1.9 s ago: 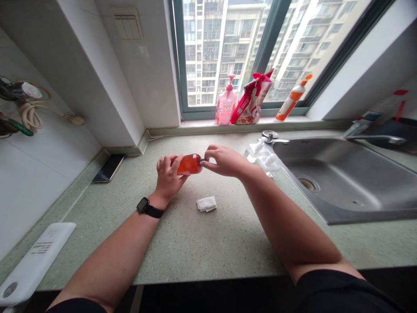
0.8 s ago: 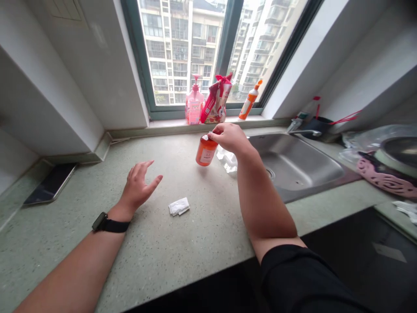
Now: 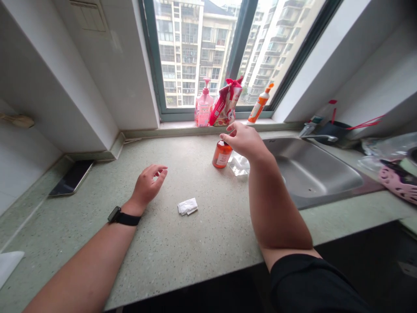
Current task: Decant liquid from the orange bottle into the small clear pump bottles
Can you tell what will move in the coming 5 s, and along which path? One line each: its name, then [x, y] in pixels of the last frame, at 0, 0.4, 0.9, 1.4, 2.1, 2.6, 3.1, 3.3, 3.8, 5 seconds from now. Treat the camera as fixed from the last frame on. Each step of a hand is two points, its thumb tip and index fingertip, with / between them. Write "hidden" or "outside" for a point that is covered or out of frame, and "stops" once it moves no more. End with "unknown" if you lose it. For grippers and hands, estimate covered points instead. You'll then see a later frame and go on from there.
orange bottle: [222, 155] [217, 154] [217, 154] [217, 154] [217, 154] [217, 154] [217, 154] [217, 154] [223, 155] [166, 175]
black bottle cap: hidden [226, 142] [226, 142] [226, 142] [226, 142] [226, 142] [226, 142] hidden hidden [179, 165]
left hand: [167, 172]/[167, 172] [170, 175]/[159, 189] [176, 179]/[164, 194] [179, 184]/[163, 194] [175, 182]/[165, 194] [177, 182]/[165, 193] [177, 185]/[163, 191] [175, 185]/[162, 190] [175, 187]/[163, 192] [179, 183]/[169, 163]
right hand: [221, 137]/[226, 134] [184, 157]/[190, 163] [186, 175]/[189, 184] [185, 178]/[189, 186] [185, 181]/[187, 187] [184, 184]/[185, 188] [189, 150]/[189, 154] [210, 128]/[209, 131] [222, 142]/[226, 139] [178, 170]/[182, 169]

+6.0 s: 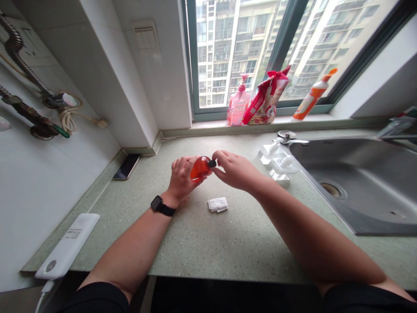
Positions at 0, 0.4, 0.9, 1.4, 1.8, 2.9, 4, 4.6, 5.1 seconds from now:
orange bottle: [199, 169] [199, 169] [199, 168] [198, 167] [196, 164] [183, 160] stops
black bottle cap: [212, 163] [213, 163] [214, 163] [212, 161] [214, 158] [231, 165] stops
small clear square bottle: [281, 170] [281, 170] [281, 170] [281, 170] [281, 170] [281, 170] [284, 168] [235, 176] [211, 181]
white pump head with tube: [287, 159] [287, 159] [287, 159] [287, 159] [287, 159] [287, 159] [289, 157] [237, 165] [213, 170]
left hand: [207, 177]/[199, 157] [206, 176]/[199, 157] [206, 175]/[199, 157] [206, 174]/[197, 155] [204, 173]/[191, 154] [188, 163]/[169, 145] [212, 191]/[196, 193] [212, 186]/[207, 177] [214, 188]/[204, 173]
right hand: [213, 169]/[213, 164] [212, 168]/[215, 165] [215, 167]/[213, 165] [215, 164]/[209, 162] [215, 160]/[209, 160] [232, 169]/[227, 166] [284, 167]/[283, 161] [238, 172]/[241, 169] [211, 176]/[215, 173]

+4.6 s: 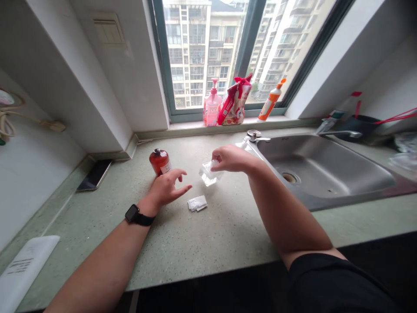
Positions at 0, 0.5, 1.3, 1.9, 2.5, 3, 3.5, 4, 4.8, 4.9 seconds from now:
small clear square bottle: [210, 174] [189, 181] stops
white pump head with tube: [212, 163] [190, 171] [189, 173] [189, 172] [190, 172] [189, 174] [189, 172] [188, 172] [191, 168] [191, 166]
right hand: [214, 171]/[217, 167] [190, 176]/[193, 173] [185, 177]/[189, 174] [189, 177]/[192, 175] [188, 177]/[190, 171] [186, 180]/[186, 172] [188, 181]/[187, 175] [189, 179]/[189, 174] [190, 172]/[189, 166] [191, 171]/[190, 165]

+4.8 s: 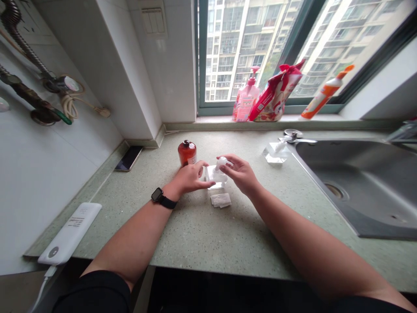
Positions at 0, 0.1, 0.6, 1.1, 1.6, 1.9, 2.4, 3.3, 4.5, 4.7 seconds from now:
white pump head with tube: [222, 163] [223, 161] [230, 157] [234, 154] [232, 155] [233, 155] [235, 160] [254, 160] [250, 164] [250, 164]
right hand: [219, 167]/[217, 161] [220, 165]/[219, 159] [227, 160]/[226, 154] [233, 156]/[231, 150] [231, 156]/[229, 152] [233, 155]/[229, 152] [233, 163]/[230, 157] [249, 164]/[248, 161] [230, 171]/[227, 159] [220, 188]/[216, 164]

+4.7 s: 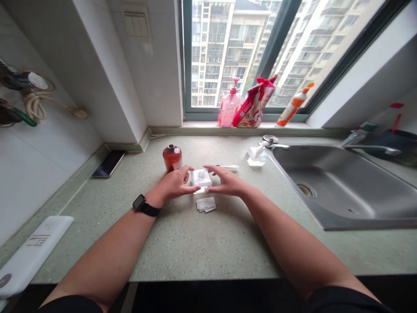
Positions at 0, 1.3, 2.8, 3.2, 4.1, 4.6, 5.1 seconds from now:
orange bottle: [173, 158] [174, 159] [190, 168] stops
small clear square bottle: [201, 180] [206, 170] [218, 159] stops
left hand: [200, 189]/[194, 174] [181, 164]/[169, 151] [198, 177]/[190, 158] [199, 178]/[190, 159] stops
right hand: [206, 192]/[202, 168] [205, 181]/[207, 166] [216, 168]/[220, 148] [217, 167]/[219, 149] [218, 168]/[220, 147] stops

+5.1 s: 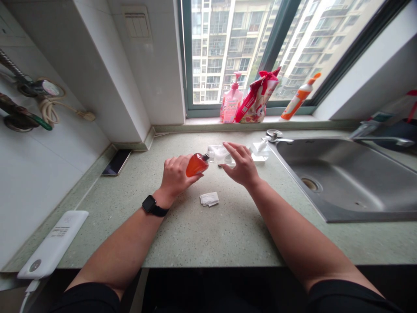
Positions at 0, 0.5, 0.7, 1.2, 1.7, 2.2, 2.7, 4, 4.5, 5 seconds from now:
small clear square bottle: [220, 155] [221, 153] [221, 153] [221, 153] [221, 153] [220, 153] [221, 154] [230, 144] [227, 144] [225, 133]
right hand: [222, 163]/[222, 141] [221, 163]/[223, 140] [222, 163]/[224, 140] [223, 162]/[225, 140] [224, 162]/[224, 140] [222, 162]/[223, 140] [222, 163]/[222, 141] [231, 151]/[233, 139] [225, 154]/[231, 139] [223, 142]/[232, 129]

